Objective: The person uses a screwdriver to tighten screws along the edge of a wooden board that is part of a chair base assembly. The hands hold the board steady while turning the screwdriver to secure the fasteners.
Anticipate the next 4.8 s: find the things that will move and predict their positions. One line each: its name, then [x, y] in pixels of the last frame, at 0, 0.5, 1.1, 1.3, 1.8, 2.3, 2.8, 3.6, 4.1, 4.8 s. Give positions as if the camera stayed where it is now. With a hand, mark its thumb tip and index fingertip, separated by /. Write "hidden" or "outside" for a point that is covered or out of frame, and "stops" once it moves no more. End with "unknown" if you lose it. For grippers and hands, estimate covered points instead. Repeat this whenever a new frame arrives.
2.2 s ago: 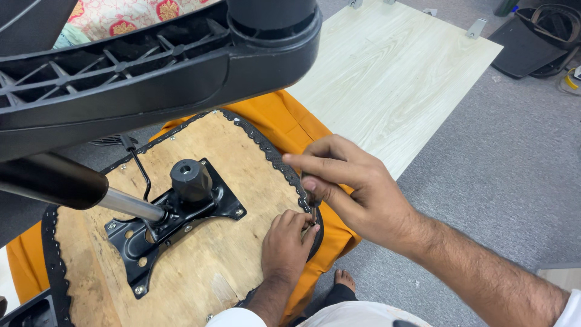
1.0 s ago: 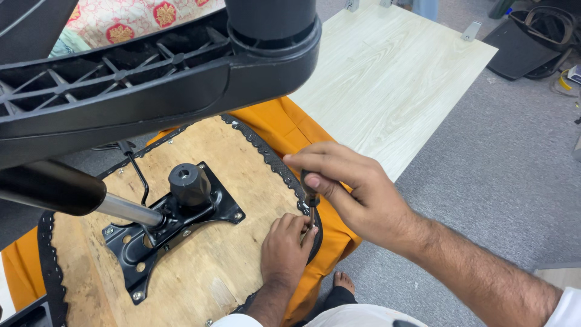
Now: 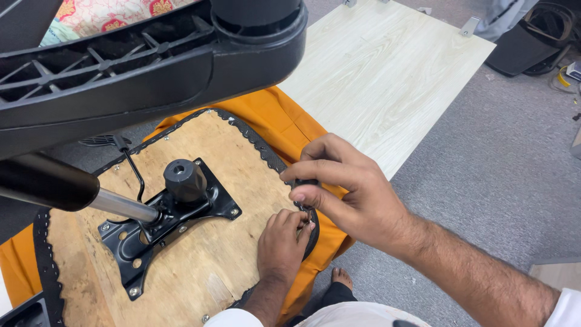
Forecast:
black-handled screwdriver: [306, 202] [309, 194] [307, 204] [307, 203] [310, 201] [311, 198] [312, 197] [312, 202] [309, 201] [320, 195]
right hand: [295, 194]/[283, 174] [302, 196]/[285, 174] [301, 196]/[286, 174] [301, 193]/[285, 174] [302, 192]/[287, 171] [306, 188]/[288, 169] [306, 185]/[291, 168] [299, 197]/[290, 195] [291, 214]/[287, 206] [307, 205]/[300, 180]

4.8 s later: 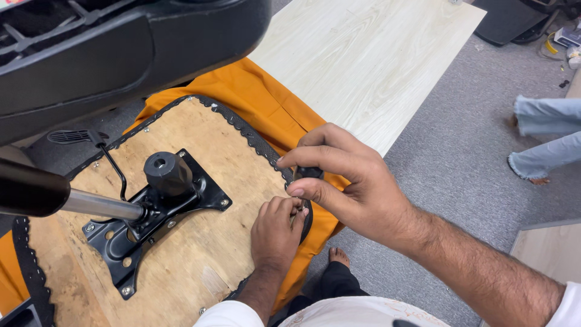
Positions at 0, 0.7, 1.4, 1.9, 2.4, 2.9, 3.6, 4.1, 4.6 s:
black-handled screwdriver: [306, 180] [300, 190] [293, 182] [301, 181] [299, 180] [298, 190] [298, 185] stops
right hand: [293, 192]/[284, 166] [292, 182]/[270, 162] [286, 182]/[263, 159] [290, 183]/[272, 160] [287, 182]/[270, 159] [287, 182]/[268, 160] [292, 169]/[273, 148] [287, 170]/[273, 130] [296, 167]/[264, 140]

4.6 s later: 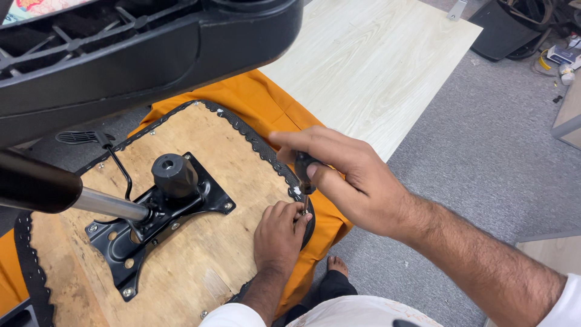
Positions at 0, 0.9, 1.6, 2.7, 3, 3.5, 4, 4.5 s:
right hand: [306, 169]/[275, 143] [296, 179]/[280, 154] [297, 170]/[278, 151] [296, 162]/[274, 138] [290, 172]/[271, 153] [294, 162]/[276, 149] [292, 168]/[275, 155] [294, 163]/[275, 153]

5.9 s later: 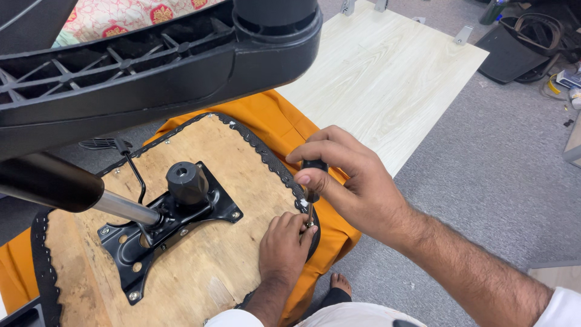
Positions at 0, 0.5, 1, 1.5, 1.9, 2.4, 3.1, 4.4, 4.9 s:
right hand: [298, 176]/[291, 156] [301, 177]/[287, 162] [292, 181]/[281, 166] [291, 180]/[275, 170] [300, 171]/[283, 152] [298, 173]/[286, 158] [298, 174]/[287, 161] [299, 174]/[286, 164] [301, 179]/[293, 161]

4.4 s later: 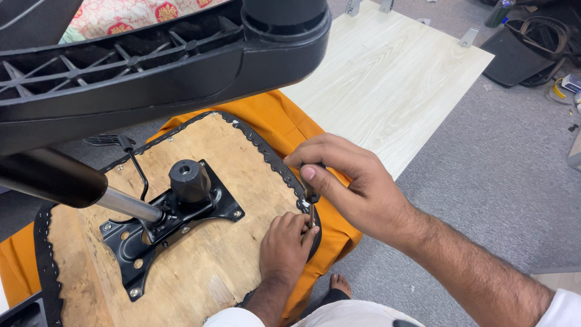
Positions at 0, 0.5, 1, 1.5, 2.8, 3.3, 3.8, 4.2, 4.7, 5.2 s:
right hand: [301, 174]/[289, 164] [303, 179]/[295, 161] [299, 180]/[288, 165] [309, 168]/[293, 149] [305, 182]/[284, 161] [309, 178]/[289, 149] [315, 171]/[295, 144] [314, 174]/[297, 147] [320, 173]/[302, 145] [317, 173]/[305, 146]

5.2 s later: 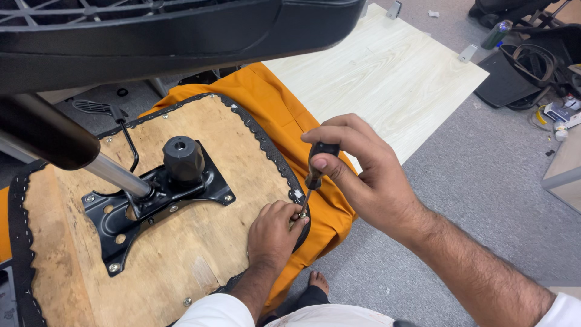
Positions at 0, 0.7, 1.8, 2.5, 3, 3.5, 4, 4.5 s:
black-handled screwdriver: [315, 176] [314, 178] [327, 176] [323, 169] [324, 173] [333, 173] [334, 159] [299, 182]
small metal screw: [301, 216] [302, 217] [309, 216] [305, 216] [305, 218] [303, 218] [242, 206] [233, 214]
left hand: [305, 220]/[298, 213] [306, 220]/[297, 214] [311, 222]/[306, 213] [311, 220]/[301, 216] [318, 221]/[301, 216] [316, 222]/[301, 218] [250, 208]/[239, 198] [227, 241]/[216, 231]
right hand: [312, 161]/[303, 133] [312, 158]/[297, 135] [324, 155]/[301, 143] [310, 175]/[296, 147] [313, 173]/[290, 147] [319, 175]/[305, 134] [334, 143]/[323, 109] [289, 191]/[279, 142]

